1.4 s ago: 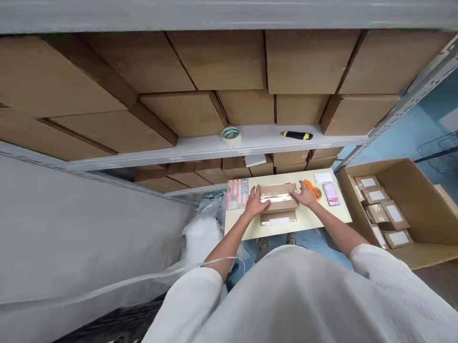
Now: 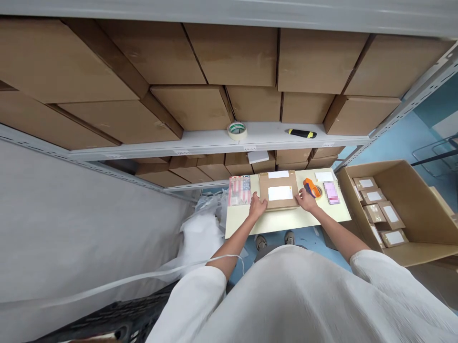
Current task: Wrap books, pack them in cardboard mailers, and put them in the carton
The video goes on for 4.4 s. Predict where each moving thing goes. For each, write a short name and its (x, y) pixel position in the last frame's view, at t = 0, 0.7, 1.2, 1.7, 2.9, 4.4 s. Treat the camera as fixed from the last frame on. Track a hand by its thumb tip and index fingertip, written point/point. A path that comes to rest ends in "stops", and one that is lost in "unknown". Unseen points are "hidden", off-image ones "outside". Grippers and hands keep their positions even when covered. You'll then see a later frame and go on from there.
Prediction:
left hand: (265, 199)/(258, 191) (256, 179)/(256, 178) (264, 182)/(266, 176) (269, 202)/(267, 187) (234, 191)/(234, 187) (239, 198)/(233, 193)
right hand: (296, 193)/(298, 192) (305, 178)/(300, 177) (299, 179)/(295, 176) (289, 189)/(290, 185) (292, 198)/(287, 171) (291, 199)/(287, 172)

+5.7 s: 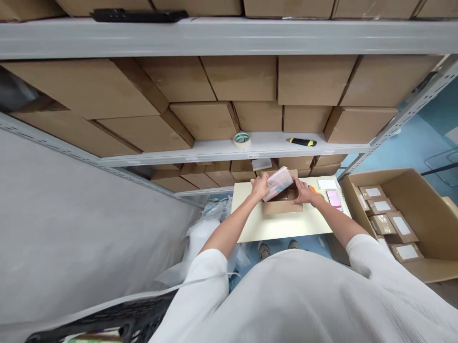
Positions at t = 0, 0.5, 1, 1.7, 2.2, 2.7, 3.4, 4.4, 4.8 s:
pink plastic-wrapped book: (278, 183) (282, 194) (278, 193) (278, 193) hidden hidden hidden hidden hidden
orange and blue tape dispenser: (314, 191) (314, 191) (314, 191) (314, 191) (314, 191) (312, 193) (312, 194) (286, 185) (287, 185)
left hand: (267, 187)/(268, 180) (272, 188)/(276, 187) (252, 189)/(252, 184) (264, 203)/(263, 189) (264, 197)/(265, 185) (273, 201)/(276, 192) (272, 201)/(277, 194) (266, 197)/(271, 192) (274, 185)/(273, 182)
right hand: (292, 203)/(293, 176) (293, 200)/(295, 177) (305, 181)/(304, 179) (295, 187)/(294, 175) unknown

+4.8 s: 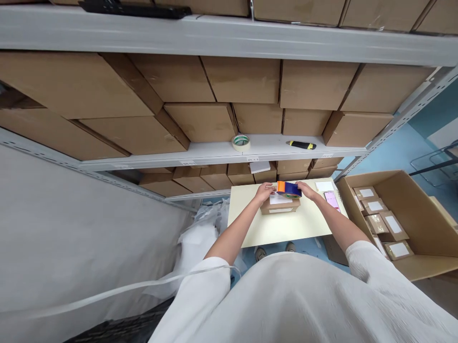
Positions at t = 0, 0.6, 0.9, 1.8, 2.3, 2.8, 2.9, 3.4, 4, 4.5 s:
orange and blue tape dispenser: (288, 189) (286, 189) (286, 190) (278, 191) (275, 190) (275, 191) (276, 192) (278, 191) (312, 189) (320, 188)
left hand: (274, 188)/(272, 185) (272, 189)/(267, 183) (274, 189)/(267, 183) (252, 197)/(245, 193) (261, 199)/(255, 196) (262, 199)/(259, 195) (261, 198)/(259, 191) (269, 205)/(268, 186) stops
right hand: (295, 185)/(298, 189) (292, 200)/(292, 191) (294, 199)/(293, 191) (291, 196)/(291, 189) (290, 197)/(290, 189) (290, 196)/(289, 189) (290, 196)/(288, 189) (292, 196)/(288, 190) (323, 194)/(319, 190) (330, 194)/(326, 189)

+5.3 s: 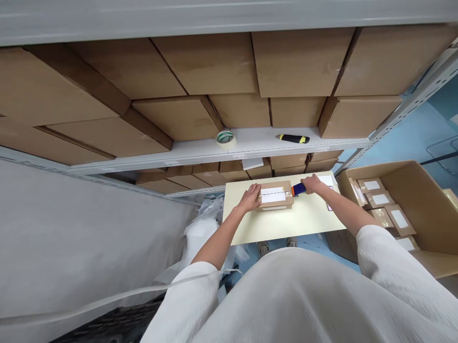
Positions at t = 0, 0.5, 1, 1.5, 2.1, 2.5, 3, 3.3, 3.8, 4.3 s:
orange and blue tape dispenser: (298, 190) (295, 192) (313, 189) (266, 153) (257, 141) stops
left hand: (261, 203)/(261, 184) (261, 203)/(261, 184) (261, 204)/(261, 184) (260, 205)/(262, 191) (259, 207)/(262, 193) (266, 202)/(272, 190) (309, 195)/(314, 187) (313, 195)/(315, 189) (313, 194)/(314, 189) (323, 182)/(323, 178)
right hand: (309, 192)/(304, 186) (304, 196)/(300, 191) (314, 185)/(318, 190) (274, 162)/(272, 153) (264, 148)/(263, 134) (311, 176)/(309, 168) (336, 182)/(332, 181) (332, 186)/(328, 185) (328, 185)/(327, 182) (331, 178)/(329, 175)

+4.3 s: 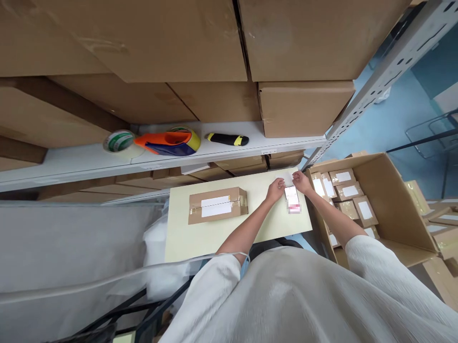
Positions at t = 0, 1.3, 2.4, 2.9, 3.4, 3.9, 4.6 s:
white shipping label: (288, 177) (284, 177) (254, 187) (220, 198) (222, 202) (223, 205) (222, 207)
left hand: (284, 186)/(285, 181) (268, 183)/(271, 179) (241, 191)/(237, 180) (193, 201)/(193, 199) (202, 212)/(200, 204) (203, 213)/(205, 203) (202, 218)/(209, 209)
right hand: (293, 181)/(292, 176) (302, 179)/(295, 177) (262, 195)/(262, 186) (222, 200)/(231, 196) (223, 203)/(229, 198) (231, 203)/(230, 196) (227, 207)/(228, 201)

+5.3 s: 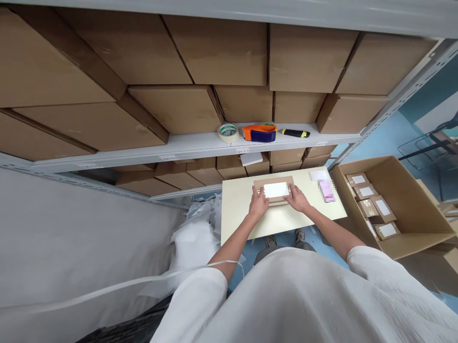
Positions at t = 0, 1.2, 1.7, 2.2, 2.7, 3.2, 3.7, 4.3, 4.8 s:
small brown cardboard mailer box: (275, 191) (402, 205) (387, 214) (357, 212) (361, 213) (361, 213) (361, 213) (361, 213) hidden
white shipping label: (276, 190) (406, 206) (388, 214) (357, 212) (361, 213) (361, 213) (361, 213) (361, 213) hidden
left hand: (270, 198)/(263, 188) (381, 203)/(387, 193) unknown
right hand: (286, 196)/(289, 184) (404, 221)/(419, 212) (393, 225)/(400, 226) (356, 220)/(355, 222) (367, 230)/(363, 229) (381, 227)/(377, 224) (377, 212)/(371, 208) (320, 210)/(314, 207) (245, 245)/(239, 246)

